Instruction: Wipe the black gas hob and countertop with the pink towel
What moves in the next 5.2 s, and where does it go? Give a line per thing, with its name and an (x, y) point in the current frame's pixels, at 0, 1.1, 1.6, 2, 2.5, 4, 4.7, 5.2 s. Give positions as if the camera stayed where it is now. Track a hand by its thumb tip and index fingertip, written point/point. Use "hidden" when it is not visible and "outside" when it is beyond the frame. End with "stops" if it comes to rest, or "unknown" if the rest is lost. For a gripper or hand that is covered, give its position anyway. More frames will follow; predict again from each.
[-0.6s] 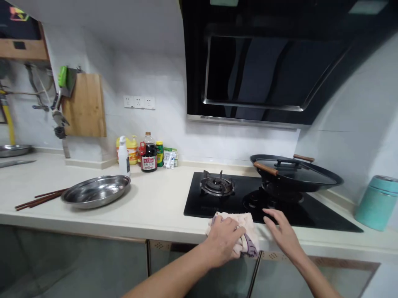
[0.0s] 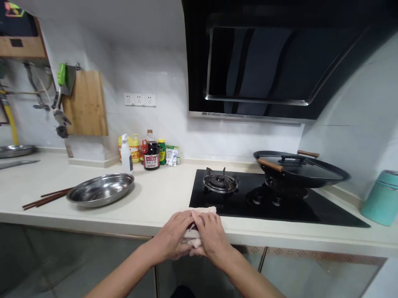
pink towel: (198, 230) (207, 200) (221, 226) (244, 209) (214, 200) (161, 222) (311, 234) (335, 225)
left hand: (188, 242)/(197, 219) (157, 207)/(155, 207) stops
right hand: (192, 252)/(192, 213) (204, 198)/(202, 192) (225, 228)/(215, 224) (245, 202)/(241, 196) (201, 196)/(205, 189) (151, 232)/(156, 217) (301, 221)/(309, 224) (339, 209)/(334, 213)

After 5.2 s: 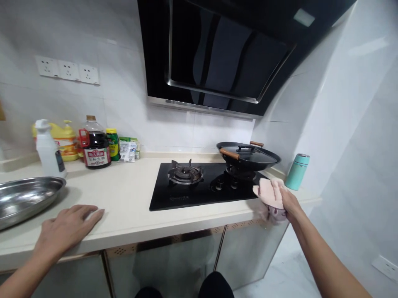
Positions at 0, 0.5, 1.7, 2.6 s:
pink towel: (272, 199) (263, 199) (196, 198) (137, 234)
right hand: (275, 186)/(271, 190) (276, 186)/(276, 183) (192, 199)/(189, 191) (139, 253)/(132, 226)

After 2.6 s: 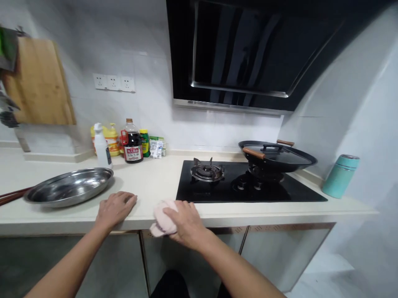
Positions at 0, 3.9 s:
pink towel: (167, 219) (254, 206)
right hand: (168, 235)/(163, 211) (255, 205)/(260, 195)

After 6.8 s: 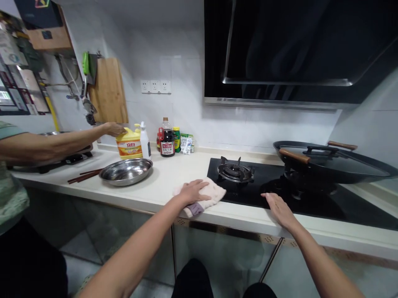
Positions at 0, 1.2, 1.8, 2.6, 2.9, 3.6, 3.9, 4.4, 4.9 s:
pink towel: (201, 199) (152, 202) (226, 215) (175, 208) (130, 200) (184, 209) (231, 217) (208, 212) (264, 219)
left hand: (210, 198)/(208, 184) (150, 215)/(160, 193) (228, 230)/(229, 209) (170, 222)/(176, 201) (125, 210)/(136, 191) (179, 221)/(183, 201) (231, 226)/(232, 213) (201, 219)/(208, 203) (261, 221)/(263, 217)
right hand: (267, 196)/(260, 197) (290, 207)/(285, 208) (284, 205)/(284, 209) (288, 209)/(285, 210) (287, 208)/(285, 210) (285, 204)/(286, 210) (285, 204)/(285, 209) (287, 203)/(286, 210) (309, 201)/(296, 201)

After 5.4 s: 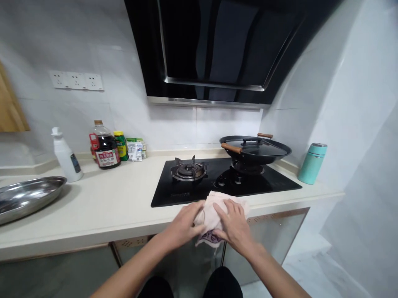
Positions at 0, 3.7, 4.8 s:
pink towel: (216, 215) (265, 186) (207, 208)
left hand: (202, 225)/(206, 203) (178, 205)/(178, 201) (178, 199)/(175, 199)
right hand: (214, 229)/(214, 205) (256, 186)/(255, 180) (201, 220)/(203, 212)

